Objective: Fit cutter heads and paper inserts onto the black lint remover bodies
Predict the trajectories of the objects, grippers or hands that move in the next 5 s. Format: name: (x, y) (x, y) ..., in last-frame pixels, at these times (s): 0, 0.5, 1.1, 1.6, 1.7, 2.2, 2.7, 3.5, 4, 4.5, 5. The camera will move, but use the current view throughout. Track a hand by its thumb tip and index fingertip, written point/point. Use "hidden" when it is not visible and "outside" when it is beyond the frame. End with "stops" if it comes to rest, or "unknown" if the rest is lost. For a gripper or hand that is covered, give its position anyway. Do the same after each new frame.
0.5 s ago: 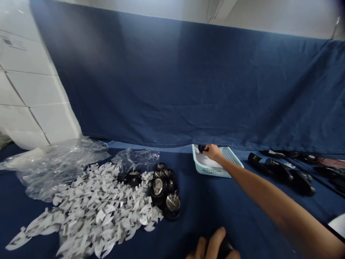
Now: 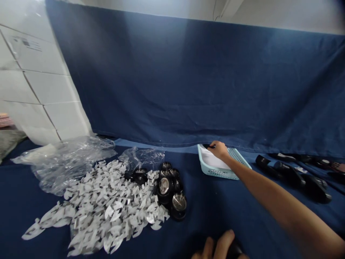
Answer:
black lint remover with metal mesh head: hidden hidden (218, 238) (210, 240) (208, 239) (220, 251) (224, 250) (222, 233) stops
black lint remover body with open head: (208, 147) (233, 150) (255, 242) (253, 248) (252, 251) outside (256, 249) (247, 233) stops
right hand: (209, 149)/(209, 146) (238, 149)/(237, 149) outside/(255, 234) (237, 237)/(225, 202) (234, 234)/(226, 202) (231, 241)/(227, 211) (238, 220)/(234, 203) (239, 181)/(235, 171) (238, 202)/(234, 194) (233, 196)/(227, 189) (226, 176)/(225, 178)

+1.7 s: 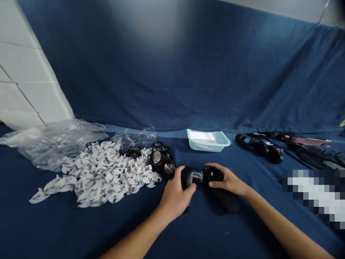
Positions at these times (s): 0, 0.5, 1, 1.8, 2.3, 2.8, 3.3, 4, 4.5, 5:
black lint remover with metal mesh head: (188, 183) (197, 190) (198, 182) (196, 170) stops
black lint remover body with open head: (220, 190) (217, 196) (223, 188) (217, 180) stops
left hand: (192, 183)/(188, 169) (191, 184)/(186, 170) (205, 199)/(197, 195) (220, 220)/(208, 224) (219, 220)/(207, 225) (219, 223)/(205, 225) (217, 220)/(203, 222) (216, 220)/(204, 222) (217, 220)/(202, 222) (216, 221)/(205, 225)
right hand: (209, 184)/(205, 166) (207, 189)/(206, 171) (213, 175)/(212, 165) (217, 151)/(214, 144) (215, 164)/(212, 159) (211, 160)/(207, 157) (207, 149)/(207, 150) (208, 171)/(204, 159) (205, 152)/(201, 152) (209, 161)/(202, 156)

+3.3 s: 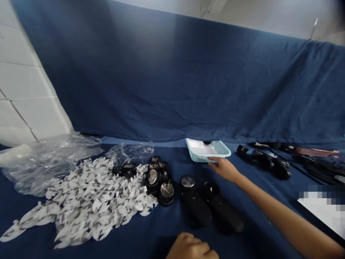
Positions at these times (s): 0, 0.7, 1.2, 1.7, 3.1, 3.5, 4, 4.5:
black lint remover with metal mesh head: (195, 201) (195, 201) (195, 201) (195, 201) (195, 201) (193, 190) (196, 190) (198, 195)
black lint remover body with open head: (222, 207) (222, 207) (222, 207) (222, 207) (181, 210) (193, 226) (209, 250) (200, 238)
left hand: outside outside outside outside (176, 191)/(193, 195) (196, 213)/(200, 201) (213, 249)/(217, 241) (183, 195)/(188, 207)
right hand: (209, 165)/(209, 167) (211, 195)/(206, 179) (207, 169)/(203, 168) (212, 182)/(203, 175) (192, 186)/(188, 173) (193, 195)/(191, 176) (194, 180)/(194, 171) (199, 181)/(203, 165)

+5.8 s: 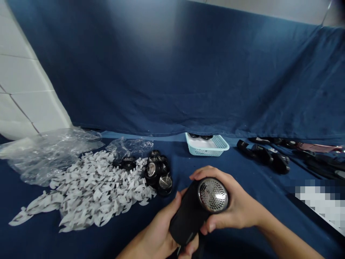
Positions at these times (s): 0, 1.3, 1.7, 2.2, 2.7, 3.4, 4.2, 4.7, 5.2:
black lint remover with metal mesh head: (195, 209) (181, 190) (176, 182) (174, 181) (172, 178) (176, 175) (178, 179) (176, 175) (178, 182)
left hand: (178, 189)/(205, 209) (170, 180)/(192, 209) (168, 175)/(178, 177) (168, 174)/(176, 181) (173, 178)/(169, 173) (175, 181)/(167, 170) (174, 197)/(164, 176) (172, 185)/(165, 171) (169, 176)/(182, 187)
right hand: (211, 233)/(195, 178) (204, 160)/(200, 160) (202, 159)/(200, 157) (204, 157)/(204, 144) (184, 180)/(181, 160) (190, 180)/(186, 157) (195, 183)/(193, 165) (189, 184)/(188, 161) (186, 186)/(186, 157)

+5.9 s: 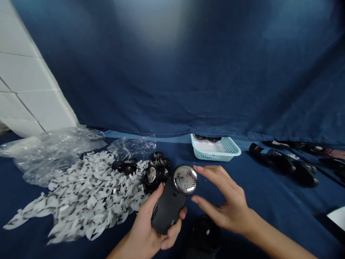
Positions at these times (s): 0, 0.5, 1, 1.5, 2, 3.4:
black lint remover with metal mesh head: (172, 200) (180, 209) (184, 213) (193, 234) (184, 220) (146, 231)
black lint remover body with open head: (205, 240) (205, 240) (205, 240) hidden hidden (198, 258)
left hand: (164, 183)/(185, 203) (170, 189)/(192, 216) (172, 194)/(196, 231) (182, 202)/(204, 242) (170, 195)/(192, 233) (130, 208)/(164, 237)
right hand: (196, 199)/(198, 170) (194, 212)/(194, 172) (192, 215)/(203, 164) (206, 251)/(188, 211) (194, 227)/(187, 180) (199, 231)/(195, 213)

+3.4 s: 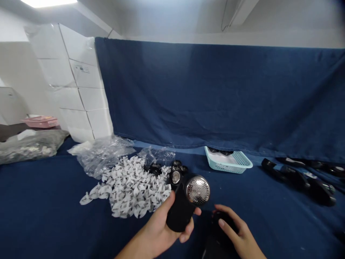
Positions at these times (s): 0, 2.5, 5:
black lint remover with metal mesh head: (186, 203) (164, 187) outside
black lint remover body with open head: (220, 237) hidden (215, 225)
left hand: (174, 188)/(198, 208) (166, 182)/(180, 197) unknown

